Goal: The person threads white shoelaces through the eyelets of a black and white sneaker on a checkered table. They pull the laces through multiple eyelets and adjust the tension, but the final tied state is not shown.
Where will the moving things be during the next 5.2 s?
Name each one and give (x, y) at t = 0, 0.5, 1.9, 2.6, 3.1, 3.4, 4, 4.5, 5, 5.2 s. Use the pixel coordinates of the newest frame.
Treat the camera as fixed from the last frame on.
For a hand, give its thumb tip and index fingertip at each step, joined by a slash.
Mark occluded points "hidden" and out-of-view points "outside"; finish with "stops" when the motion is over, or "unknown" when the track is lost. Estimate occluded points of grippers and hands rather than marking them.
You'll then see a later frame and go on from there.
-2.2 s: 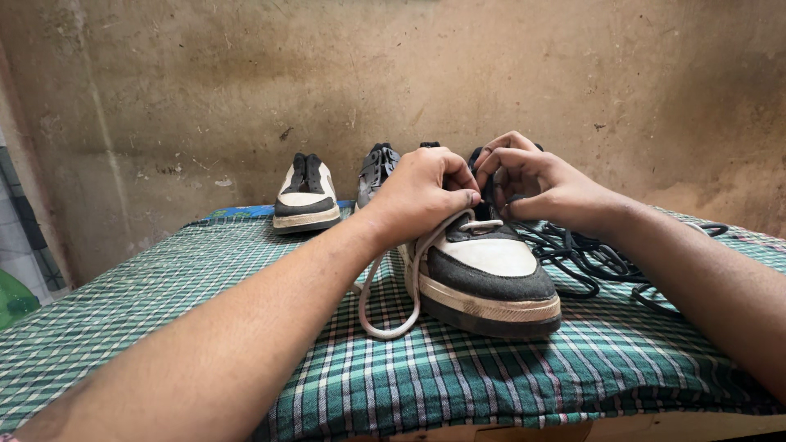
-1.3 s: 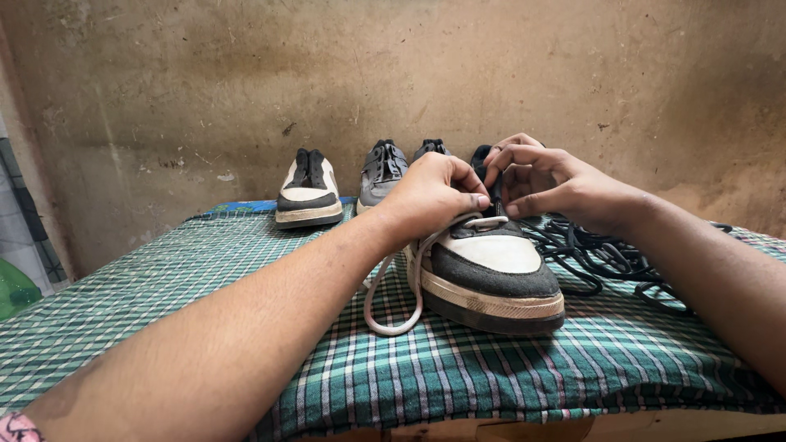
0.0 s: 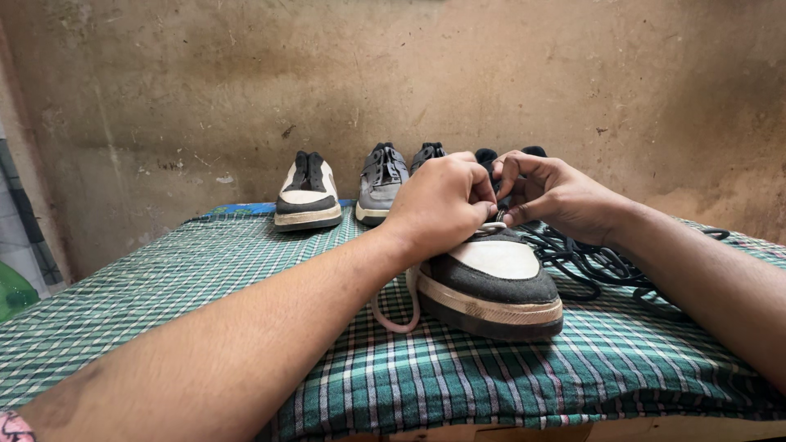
white shoelace: (413, 289) (411, 291) (415, 258) (423, 233) (425, 231) stops
left hand: (489, 206)/(484, 207) (487, 209)/(482, 208) (479, 215)/(480, 212) (445, 166)/(455, 170) (448, 178)/(451, 174) stops
right hand: (508, 223)/(505, 196) (503, 206)/(488, 186) (504, 207)/(507, 206) (507, 204)/(503, 201) (506, 205)/(514, 201) (523, 193)/(529, 192) (507, 201)/(511, 200) (521, 194)/(523, 194) (527, 193)/(528, 190) (526, 194)/(521, 191)

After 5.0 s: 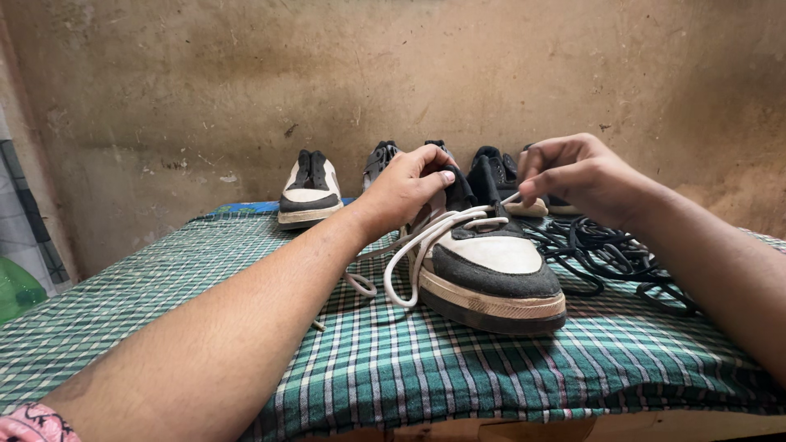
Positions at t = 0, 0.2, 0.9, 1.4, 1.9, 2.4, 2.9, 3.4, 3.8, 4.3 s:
white shoelace: (432, 228) (433, 228) (436, 225) (437, 224) (438, 225) (440, 223) (441, 223) (443, 220) stops
right hand: (529, 190)/(531, 187) (528, 191)/(523, 188) (536, 189)/(534, 189) (508, 201)/(514, 207) (530, 187)/(530, 194) (521, 196)/(523, 194) (521, 203)/(513, 200) (540, 188)/(536, 186) (512, 198)/(509, 201) (524, 196)/(521, 195)

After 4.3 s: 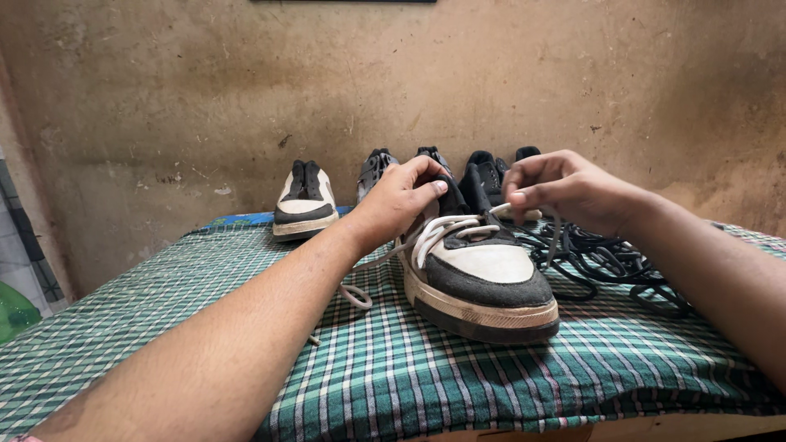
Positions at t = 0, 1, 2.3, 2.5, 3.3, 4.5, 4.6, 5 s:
white shoelace: (442, 227) (448, 224) (455, 228) (457, 228) stops
right hand: (517, 202)/(514, 202) (509, 206)/(504, 203) (534, 198)/(530, 195) (516, 216)/(510, 210) (523, 201)/(519, 202) (520, 204)/(516, 203) (522, 203)/(522, 204) (514, 204)/(507, 203)

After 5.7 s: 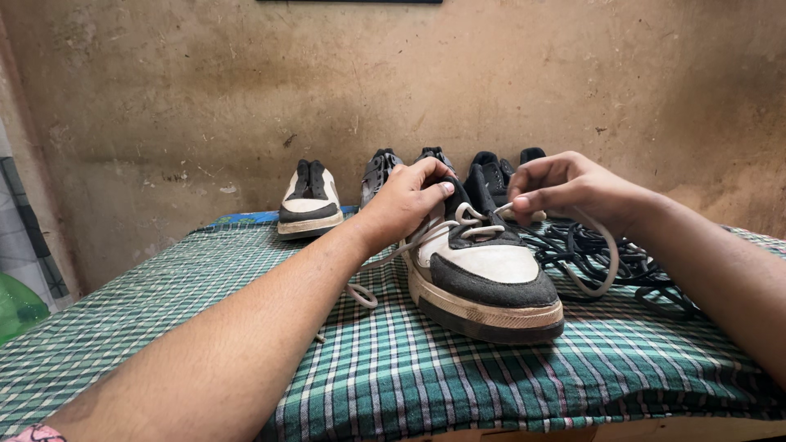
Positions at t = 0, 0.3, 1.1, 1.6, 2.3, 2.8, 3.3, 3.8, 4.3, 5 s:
right hand: (520, 206)/(516, 207) (526, 204)/(526, 207) (529, 198)/(529, 201) (513, 211)/(508, 212) (526, 194)/(519, 203) (512, 209)/(509, 213) (537, 196)/(535, 199) (513, 209)/(512, 213) (515, 196)/(510, 202) (517, 202)/(517, 207)

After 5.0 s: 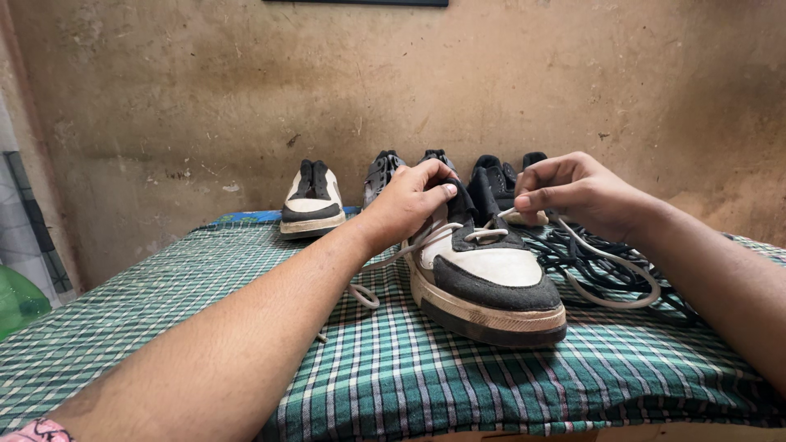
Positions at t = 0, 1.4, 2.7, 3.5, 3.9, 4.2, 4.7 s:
white shoelace: (486, 232) (484, 229) (481, 228) (483, 228) (487, 228) (492, 184) (476, 203)
left hand: (454, 188)/(454, 184) (461, 228)/(442, 226) (429, 212)/(431, 217) (471, 181)/(453, 191) (509, 217)/(486, 200) (484, 201)/(472, 199) (465, 166)/(455, 154)
right hand: (520, 202)/(520, 206) (512, 201)/(510, 201) (517, 193)/(531, 198) (511, 188)/(504, 181) (512, 185)/(505, 177) (526, 179)/(516, 162) (527, 169)/(523, 163)

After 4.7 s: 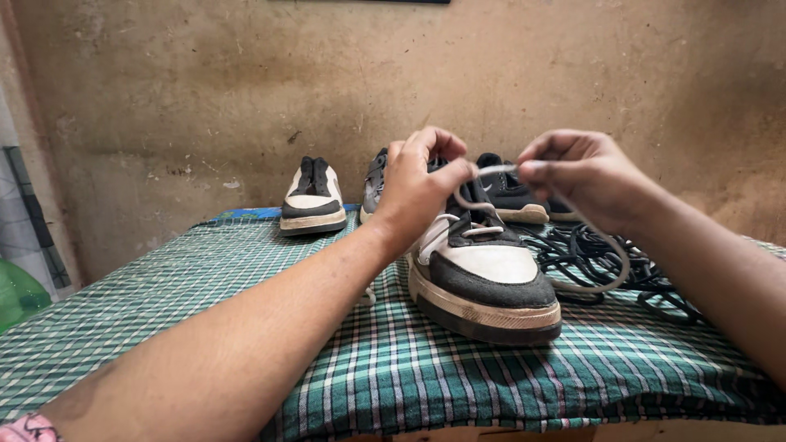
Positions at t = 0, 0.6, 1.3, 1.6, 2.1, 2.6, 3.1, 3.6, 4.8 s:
white shoelace: (479, 204) (463, 194) (474, 212) (455, 214) (473, 195) (503, 202) (506, 216) (506, 220) (508, 223)
left hand: (469, 167)/(459, 154) (433, 132)/(435, 127) (486, 172)/(474, 175) (426, 132)/(428, 148) (467, 144)/(482, 169) (471, 155)/(487, 176) (449, 172)/(460, 157) (448, 205)/(468, 175) (451, 196)/(455, 201)
right hand: (530, 170)/(527, 165) (534, 174)/(526, 163) (528, 179)/(518, 170) (557, 150)/(549, 145) (622, 124)/(627, 119) (623, 126)/(628, 117) (537, 174)/(518, 161) (507, 208)/(498, 203) (483, 204)/(479, 204)

